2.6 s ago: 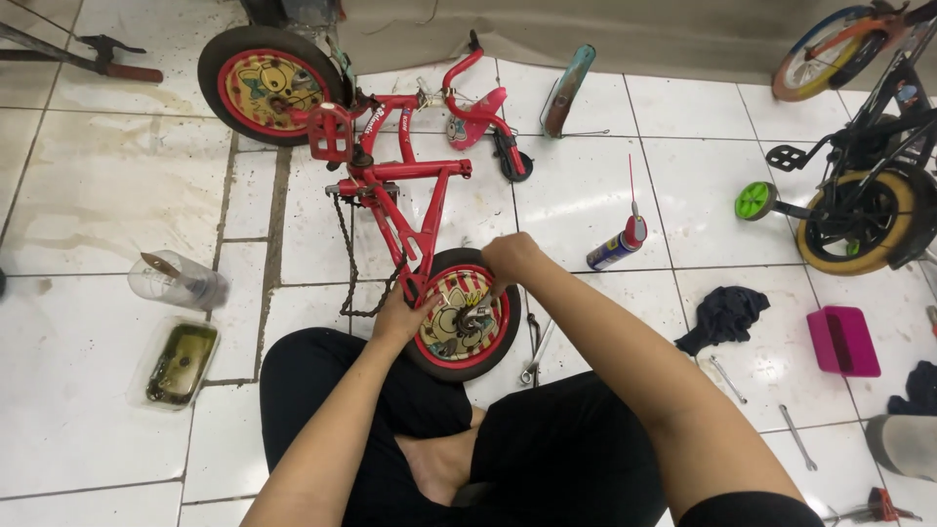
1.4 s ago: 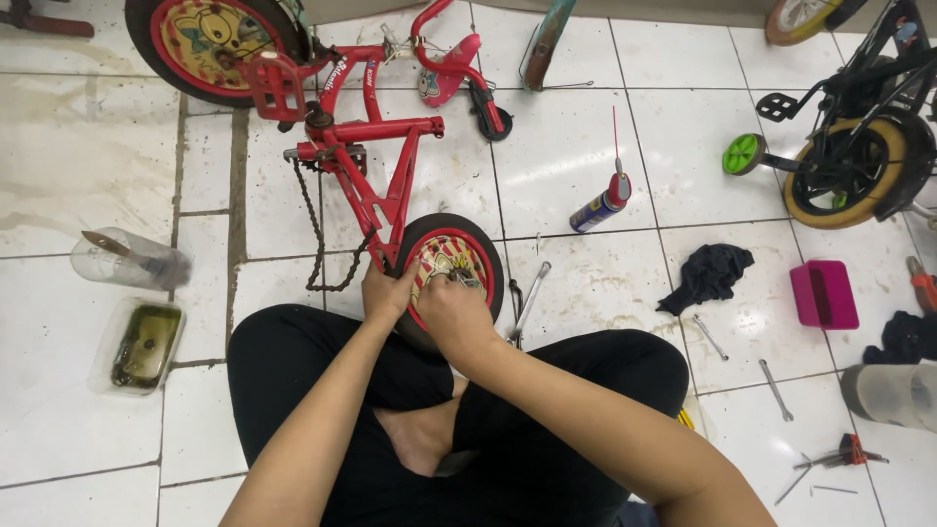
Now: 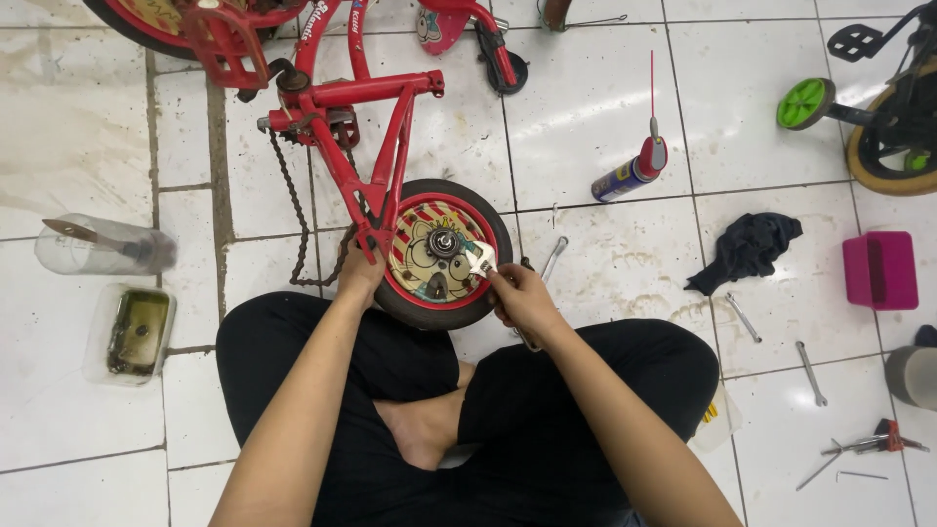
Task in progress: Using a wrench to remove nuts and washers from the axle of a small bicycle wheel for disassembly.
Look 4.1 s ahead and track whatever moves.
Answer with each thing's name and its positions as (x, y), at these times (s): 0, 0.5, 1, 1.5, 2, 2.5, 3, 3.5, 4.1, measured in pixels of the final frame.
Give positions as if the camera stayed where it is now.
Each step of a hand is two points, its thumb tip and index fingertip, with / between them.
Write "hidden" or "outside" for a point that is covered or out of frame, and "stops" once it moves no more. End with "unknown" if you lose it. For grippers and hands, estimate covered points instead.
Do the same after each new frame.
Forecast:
small bicycle wheel with red rim and cartoon cover: (441, 253) (441, 257) (438, 268) (433, 274) (443, 283) (450, 275) (447, 281) (443, 285) (440, 284)
silver adjustable wrench: (495, 278) (474, 281) (472, 277) (467, 274) (470, 264) (490, 272) (483, 276) (476, 283) (470, 281)
left hand: (386, 235)/(368, 240) (398, 238)/(373, 243) (402, 242)/(372, 243) (405, 236)/(395, 240) (408, 262)/(365, 244) (398, 237)/(392, 252) (413, 271)/(370, 260) (403, 251)/(381, 241) (404, 253)/(383, 238)
right hand: (491, 271)/(494, 274) (470, 273)/(470, 277) (468, 279)/(472, 275) (469, 276)/(468, 267) (471, 269)/(471, 259) (483, 271)/(491, 268) (474, 274)/(486, 275) (471, 286)/(473, 283) (469, 288)/(471, 283)

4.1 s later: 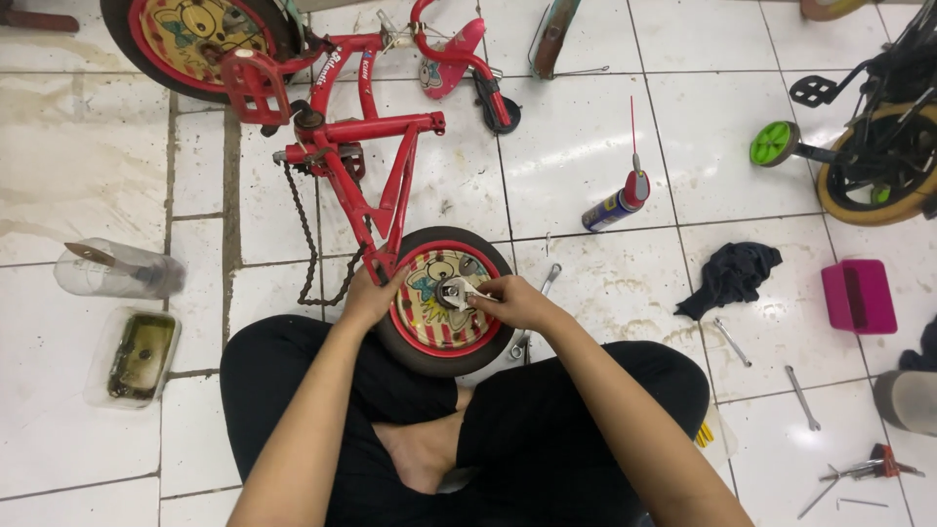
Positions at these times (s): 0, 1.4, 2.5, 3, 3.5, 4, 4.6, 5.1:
silver adjustable wrench: (476, 296) (484, 292) (480, 295) (487, 287) (464, 274) (462, 276) (481, 279) (471, 318)
left hand: (411, 270)/(390, 255) (402, 302)/(370, 274) (421, 313)/(385, 293) (398, 260)/(382, 264) (398, 267)/(384, 264) (400, 269)/(384, 271) (400, 272)/(385, 272) (398, 271)/(378, 267)
right hand: (475, 302)/(476, 298) (481, 301)/(480, 300) (475, 300)/(477, 299) (479, 292)/(483, 295) (439, 292)/(456, 273) (448, 292)/(456, 284) (475, 295)/(482, 271) (469, 331)/(469, 304)

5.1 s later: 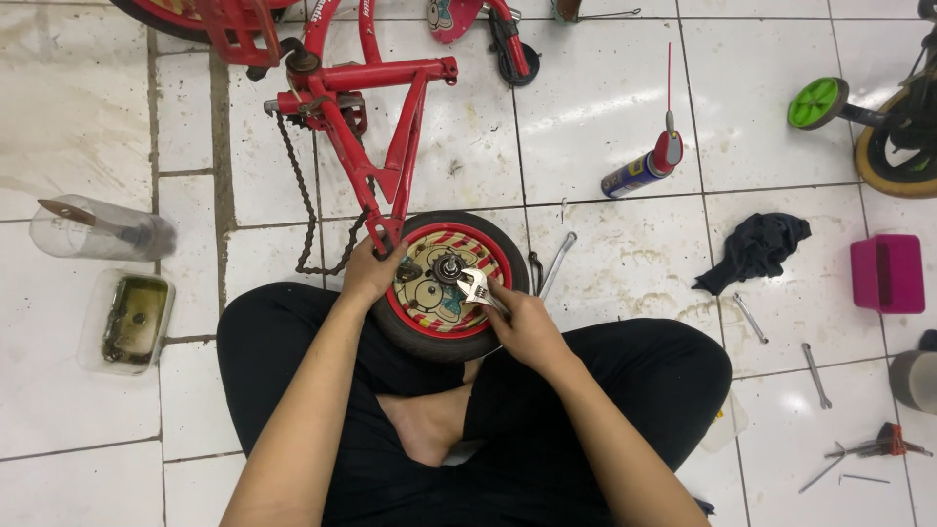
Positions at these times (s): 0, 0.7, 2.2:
silver adjustable wrench: (488, 297) (482, 275) (491, 274)
right hand: (485, 311)/(485, 282) (488, 286)/(483, 274) (489, 286)/(493, 279)

